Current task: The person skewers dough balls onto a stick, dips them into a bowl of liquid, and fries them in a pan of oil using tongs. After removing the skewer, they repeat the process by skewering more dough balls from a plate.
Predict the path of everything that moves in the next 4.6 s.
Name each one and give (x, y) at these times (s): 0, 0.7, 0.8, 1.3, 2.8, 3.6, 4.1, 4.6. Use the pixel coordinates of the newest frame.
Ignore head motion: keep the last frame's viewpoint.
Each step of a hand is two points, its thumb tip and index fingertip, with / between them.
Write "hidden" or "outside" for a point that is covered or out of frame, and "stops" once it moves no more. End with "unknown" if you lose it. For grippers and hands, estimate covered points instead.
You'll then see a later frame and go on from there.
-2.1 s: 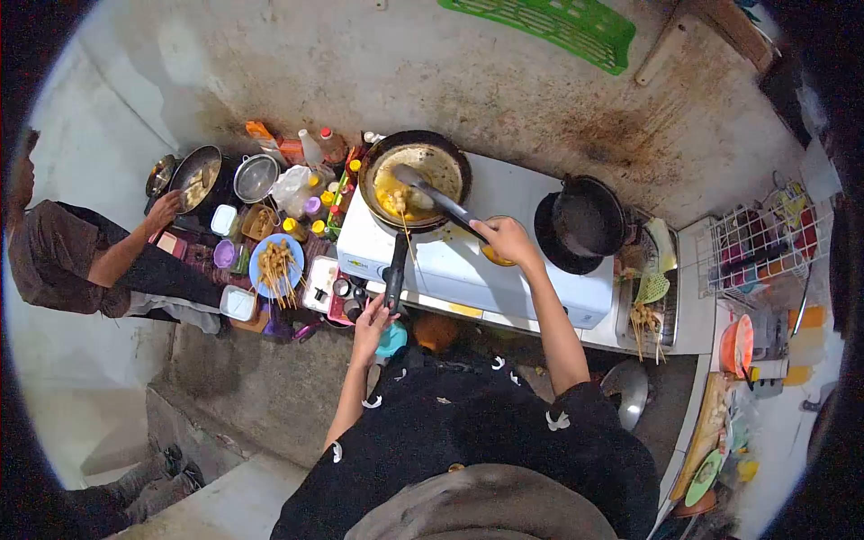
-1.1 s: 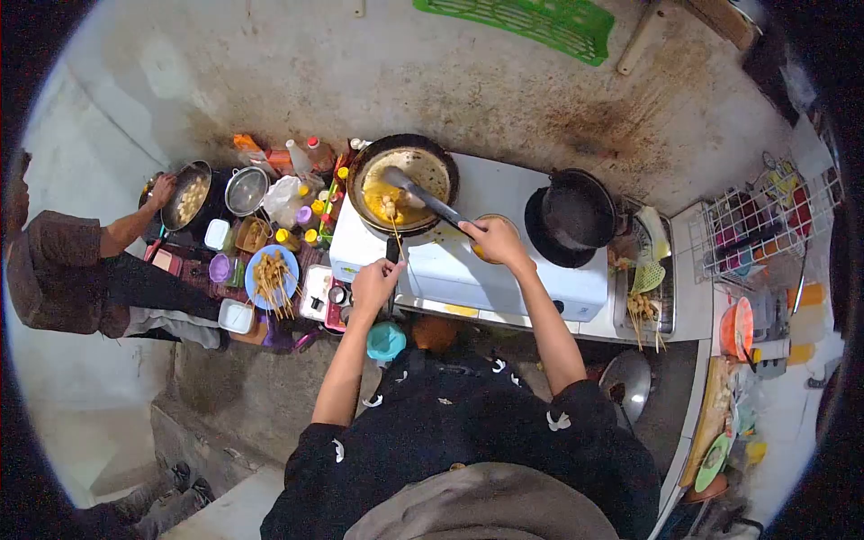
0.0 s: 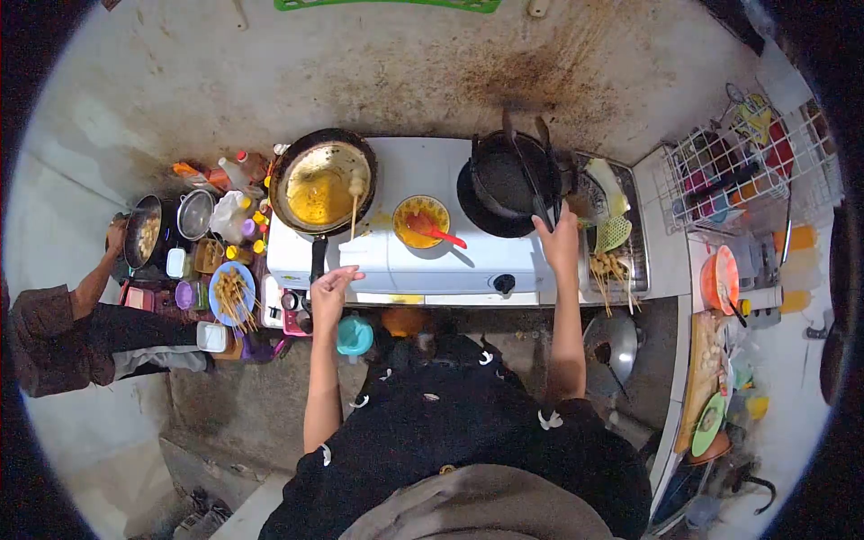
skewer with dough balls: (354, 216) (417, 237) (416, 238) (414, 248) (404, 247) stops
red plastic spoon: (436, 232) (436, 232) (436, 232) (447, 221) (448, 223) (439, 207) (451, 214) (442, 206)
left hand: (350, 269)/(355, 268) (413, 288)/(416, 286) (415, 288)/(418, 287) (408, 293)/(414, 294) (392, 288)/(400, 291) unknown
right hand: (535, 219)/(565, 201) (487, 249)/(519, 217) (456, 257)/(476, 230) (462, 214)/(458, 213) (468, 207)/(463, 210) (457, 209)/(452, 205) (478, 201)/(472, 205) (459, 208)/(454, 205)

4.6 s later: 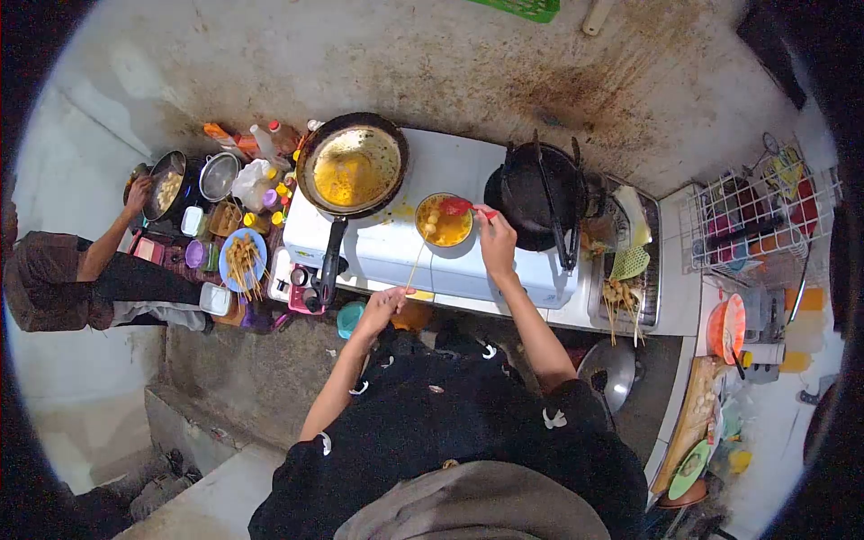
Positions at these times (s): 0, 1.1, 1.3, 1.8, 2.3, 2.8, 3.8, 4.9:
black tongs: (556, 202) (556, 202) (556, 202) (556, 202) (558, 201) (583, 187) (375, 198) (384, 172)
skewer with dough balls: (421, 248) (424, 250) (425, 250) (365, 207) (341, 205) stops
red plastic spoon: (468, 208) (469, 219) (468, 225) (461, 230) stops
right hand: (484, 213)/(480, 208) (482, 228)/(482, 219) (480, 240)/(492, 227) (504, 277)/(506, 262) (559, 254)/(595, 233) (574, 240)/(602, 230) (389, 223)/(413, 209) (402, 198)/(421, 222)

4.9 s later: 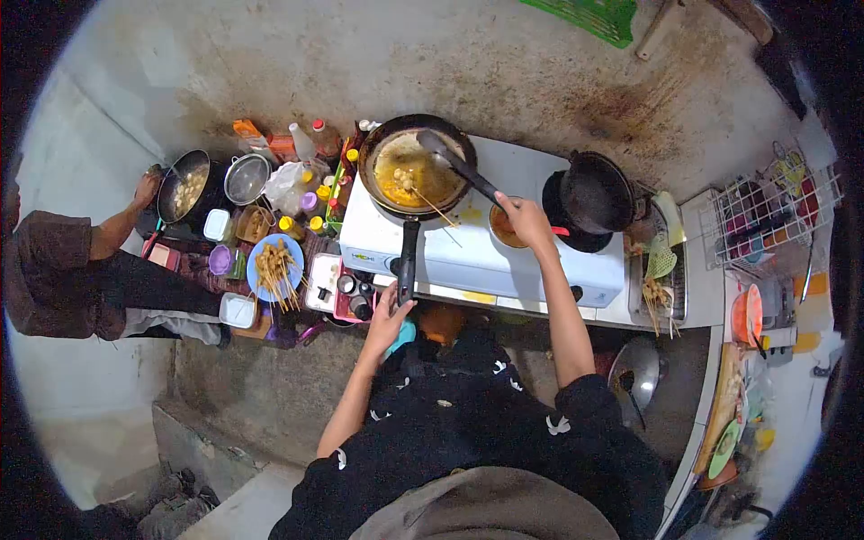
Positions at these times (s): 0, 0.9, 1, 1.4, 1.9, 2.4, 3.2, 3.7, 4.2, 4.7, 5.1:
black tongs: (466, 171) (450, 173) (453, 171) (451, 172) (448, 166) (457, 165) (460, 180) (454, 179) (456, 175) stops

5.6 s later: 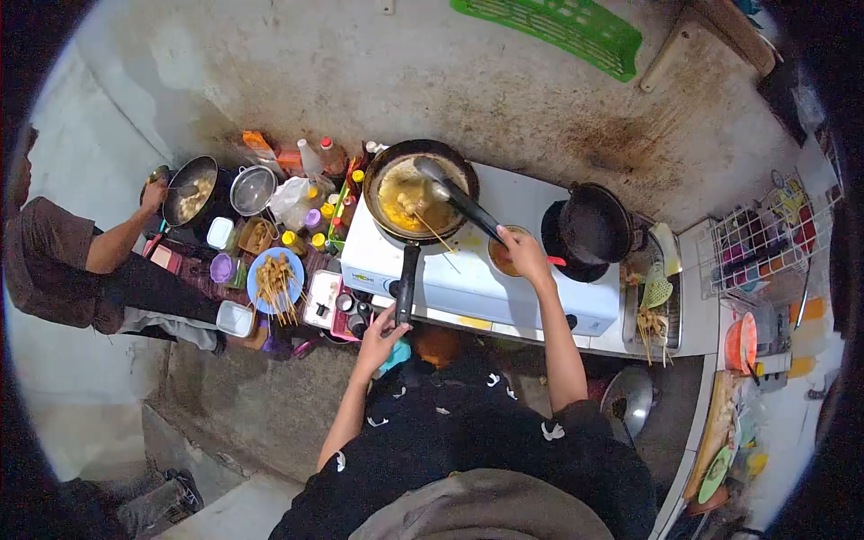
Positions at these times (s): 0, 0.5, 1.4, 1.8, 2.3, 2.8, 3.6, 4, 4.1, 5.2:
black tongs: (462, 201) (461, 198) (455, 204) (454, 207) (449, 204) (445, 199) (455, 209) (527, 212) (572, 204) (601, 245)
left hand: (406, 327)/(396, 304) (406, 327)/(395, 304) (406, 325)/(395, 303) (406, 326)/(396, 304) (405, 326)/(395, 304) (406, 326)/(396, 303) (404, 324)/(391, 302) (437, 328)/(438, 326) (455, 336)/(456, 335) (567, 427)/(562, 428)
right hand: (497, 231)/(503, 250) (498, 229)/(504, 245) (495, 233)/(501, 245) (494, 233)/(502, 246) (489, 228)/(497, 243) (485, 224)/(494, 238) (488, 243)/(503, 239) (538, 250)/(561, 240) (575, 251)/(599, 248) (623, 413)/(629, 404)

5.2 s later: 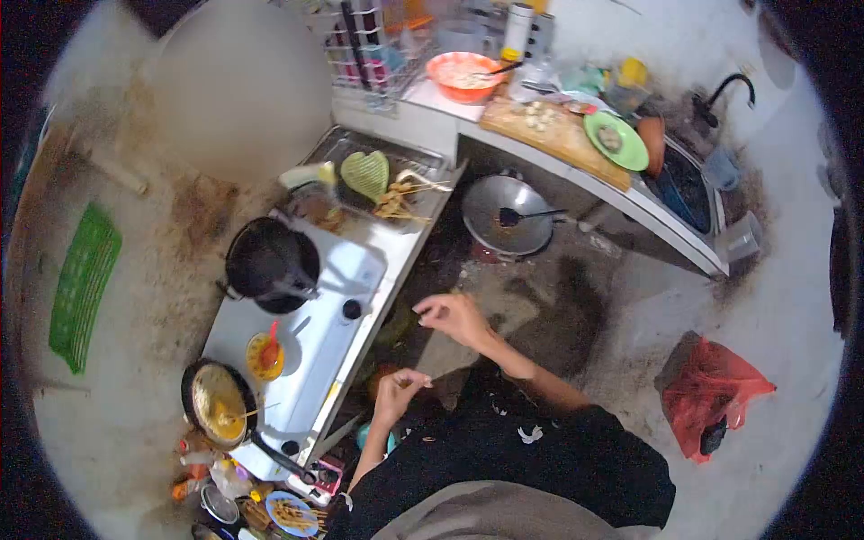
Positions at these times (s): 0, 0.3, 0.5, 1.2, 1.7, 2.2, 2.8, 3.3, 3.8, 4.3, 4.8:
bare bamboo skewer: hidden hidden hidden hidden hidden hidden (568, 124) (581, 127) (623, 123) (638, 133) (640, 140)
left hand: (425, 380)/(426, 381) (514, 295)/(520, 303) (566, 249)/(574, 240) (560, 127)/(570, 126) (570, 104)/(577, 104) (563, 132)/(562, 114) (567, 142)/(564, 120) (567, 141)/(569, 130) (602, 144)/(603, 129) (624, 150)/(625, 141) (615, 147)/(604, 114)
right hand: (427, 319)/(421, 307) (551, 291)/(545, 281) (576, 258)/(575, 237) (579, 138)/(579, 121) (567, 105)/(576, 95) (573, 125)/(568, 120) (575, 140)/(574, 135) (593, 152)/(593, 147) (642, 110)/(646, 105) (646, 134)/(640, 130) (661, 154)/(653, 148)

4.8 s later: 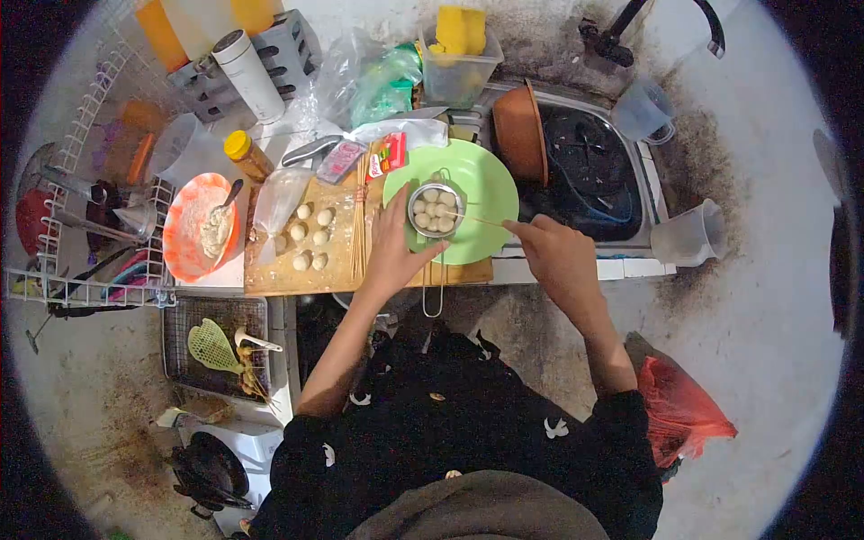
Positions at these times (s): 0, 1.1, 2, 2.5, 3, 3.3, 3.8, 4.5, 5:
bare bamboo skewer: (486, 221) (486, 221) (492, 195) (483, 180) (495, 166) (498, 169) (513, 181) stops
small metal strainer: (436, 211) (436, 210) (440, 204) (446, 177) (453, 177) (455, 171) (468, 177) (470, 164) (472, 162)
batch of boiled dough balls: (436, 211) (436, 211) (440, 204) (448, 195) (452, 191) (453, 197) (460, 196) (463, 203) (461, 208)
left hand: (444, 243)/(406, 185) (447, 240)/(403, 180) (412, 271)/(413, 262) (390, 230)/(380, 227) (397, 227)/(381, 228) (399, 220)/(385, 219) (411, 222)/(395, 223) (415, 219)/(401, 220) (412, 209)/(401, 214)
right hand: (534, 238)/(515, 226) (528, 240)/(512, 226) (532, 212)/(519, 201) (521, 195)/(506, 185) (536, 189)/(520, 171) (539, 196)/(522, 179) (549, 219)/(534, 195) stops

